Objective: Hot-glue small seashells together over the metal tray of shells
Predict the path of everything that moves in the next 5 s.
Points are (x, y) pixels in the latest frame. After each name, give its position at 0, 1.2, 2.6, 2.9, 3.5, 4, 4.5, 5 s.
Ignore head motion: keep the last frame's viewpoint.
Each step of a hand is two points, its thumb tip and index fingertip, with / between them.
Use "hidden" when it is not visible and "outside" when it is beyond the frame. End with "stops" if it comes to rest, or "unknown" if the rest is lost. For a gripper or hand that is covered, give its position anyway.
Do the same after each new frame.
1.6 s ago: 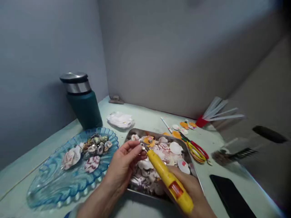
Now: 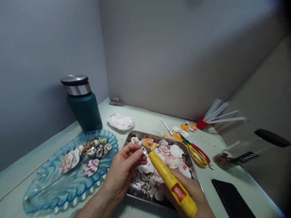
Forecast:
yellow hot glue gun: (173, 183) (178, 167) (178, 180) (177, 180) (176, 179) (178, 181) (185, 178) (183, 179)
left hand: (144, 150)/(141, 148) (145, 151)/(142, 149) (146, 153)/(141, 149) (145, 153)/(141, 147) (147, 155)/(145, 150) (146, 154)/(141, 151) (141, 148)/(140, 145) (141, 149)/(140, 144)
right hand: (164, 185)/(159, 180) (170, 180)/(163, 173) (163, 184)/(161, 176) (164, 184)/(162, 177) (163, 185)/(161, 176) (165, 186)/(163, 175) (168, 181)/(164, 173) (166, 182)/(163, 176)

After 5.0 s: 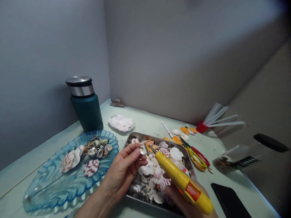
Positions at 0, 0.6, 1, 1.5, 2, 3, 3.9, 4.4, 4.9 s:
yellow hot glue gun: (182, 181) (181, 183) (180, 183) (179, 185) (179, 185) (182, 183) (182, 183) (186, 177) (183, 173)
left hand: (142, 150)/(141, 145) (142, 148)/(144, 145) (143, 150)/(146, 147) (143, 149)/(144, 144) (144, 151)/(145, 146) (143, 150)/(145, 146) (138, 147)/(140, 149) (140, 149)/(143, 144) (146, 156)/(143, 148)
right hand: (166, 184)/(163, 178) (165, 187)/(164, 179) (165, 187)/(164, 180) (165, 188)/(161, 180) (164, 189)/(162, 180) (165, 188)/(164, 186) (166, 188)/(168, 191) (170, 181)/(165, 173) (169, 180)/(166, 171)

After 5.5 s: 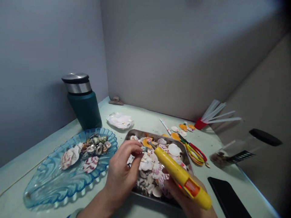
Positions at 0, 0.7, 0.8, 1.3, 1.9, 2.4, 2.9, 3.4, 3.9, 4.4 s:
yellow hot glue gun: (181, 176) (177, 179) (177, 179) (180, 175) (180, 169) (182, 169) (185, 161) (183, 162) stops
small gray-and-white glued shell piece: (143, 150) (142, 148) (142, 148) (139, 145) (94, 137) hidden hidden hidden hidden hidden
left hand: (138, 154)/(143, 155) (137, 151)/(141, 153) (136, 151)/(141, 153) (138, 147)/(136, 143) (92, 138)/(93, 139) (76, 141)/(81, 137) (134, 144)/(131, 150) (136, 146)/(138, 148) (135, 142)/(136, 142) (139, 147)/(138, 151)
right hand: (166, 177)/(163, 174) (163, 181)/(160, 177) (163, 181)/(161, 176) (166, 177)/(164, 171) (167, 179)/(163, 168) (167, 178)/(165, 166) (175, 169)/(174, 160) (174, 171)/(173, 166) (175, 172)/(175, 170) (173, 170)/(175, 171)

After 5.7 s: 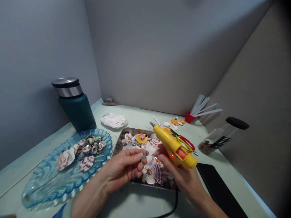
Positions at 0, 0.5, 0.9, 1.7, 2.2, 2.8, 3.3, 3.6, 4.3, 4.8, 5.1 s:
yellow hot glue gun: (175, 147) (165, 145) (159, 144) (148, 148) (147, 152) (144, 159) stops
small flat gray shell: (145, 156) (148, 160) (143, 153) (129, 146) (125, 142) (120, 137) (126, 142) (132, 146) (133, 145) (130, 145) (129, 146)
left hand: (143, 155)/(146, 152) (149, 164)/(149, 161) (143, 156)/(146, 154) (128, 148)/(130, 146) (124, 143)/(124, 143) (119, 139)/(120, 138) (124, 144)/(126, 143) (129, 148)/(133, 148) (130, 148)/(133, 147) (126, 148)/(131, 145) (126, 149)/(131, 146)
right hand: (160, 155)/(159, 150) (154, 153)/(155, 146) (150, 151)/(151, 146) (157, 157)/(151, 150) (158, 157)/(158, 151) (129, 141)/(129, 137) (137, 144)/(133, 142) (142, 142)/(142, 148) (138, 149)/(141, 144) (139, 151)/(136, 148) (142, 152)/(137, 150)

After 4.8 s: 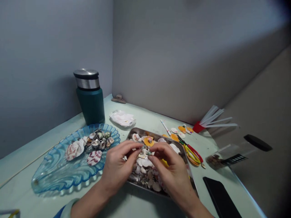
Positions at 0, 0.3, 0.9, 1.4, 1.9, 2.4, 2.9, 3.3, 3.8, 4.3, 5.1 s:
small flat gray shell: (144, 147) (144, 148) (139, 141) (135, 138) (135, 137) (144, 146) stops
small brown speckled shell: hidden hidden hidden hidden hidden (158, 151) (152, 147) (148, 150) (147, 154) (146, 154) (145, 157)
left hand: (139, 149)/(144, 148) (140, 151)/(146, 149) (135, 144)/(136, 141) (132, 141)/(132, 137) (130, 141)/(132, 137) (141, 150)/(144, 149) (142, 150)/(144, 149) (142, 152)/(144, 151) (141, 152)/(146, 149) (143, 152)/(146, 145) (145, 153)/(146, 144)
right hand: (152, 156)/(150, 152) (156, 157)/(152, 154) (159, 159)/(155, 159) (144, 171)/(139, 173) (126, 163)/(126, 160) (162, 149)/(158, 145) (155, 148)/(155, 147) (149, 151)/(151, 151) (148, 155)/(148, 155) (146, 155)/(147, 155) (147, 158)/(144, 156)

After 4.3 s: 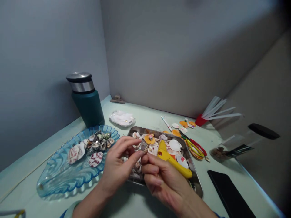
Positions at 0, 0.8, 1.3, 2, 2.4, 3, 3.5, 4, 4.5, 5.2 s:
yellow hot glue gun: (171, 159) (171, 159) (171, 159) hidden hidden (170, 153) (177, 169) (173, 170) (171, 172) (171, 172)
small flat gray shell: (143, 146) (143, 146) (145, 150) (145, 149) (144, 149) (139, 142) (139, 140) (140, 143) stops
small brown speckled shell: (145, 152) (143, 155) (146, 153) (147, 151) (148, 151) (140, 146) (141, 144) (142, 146) stops
left hand: (141, 150)/(143, 143) (143, 151)/(145, 141) (148, 157)/(148, 146) (148, 154)/(146, 147) (146, 153)/(145, 146) (140, 146)/(139, 139) (140, 145)/(138, 138) (143, 147)/(140, 140) stops
right hand: (145, 152)/(145, 153) (145, 155)/(143, 154) (152, 152)/(148, 155) (153, 150)/(149, 151) (156, 147)/(150, 145) (176, 162)/(172, 153) (165, 176)/(162, 171) (161, 179)/(160, 167) (160, 178)/(157, 174) (159, 177)/(157, 171)

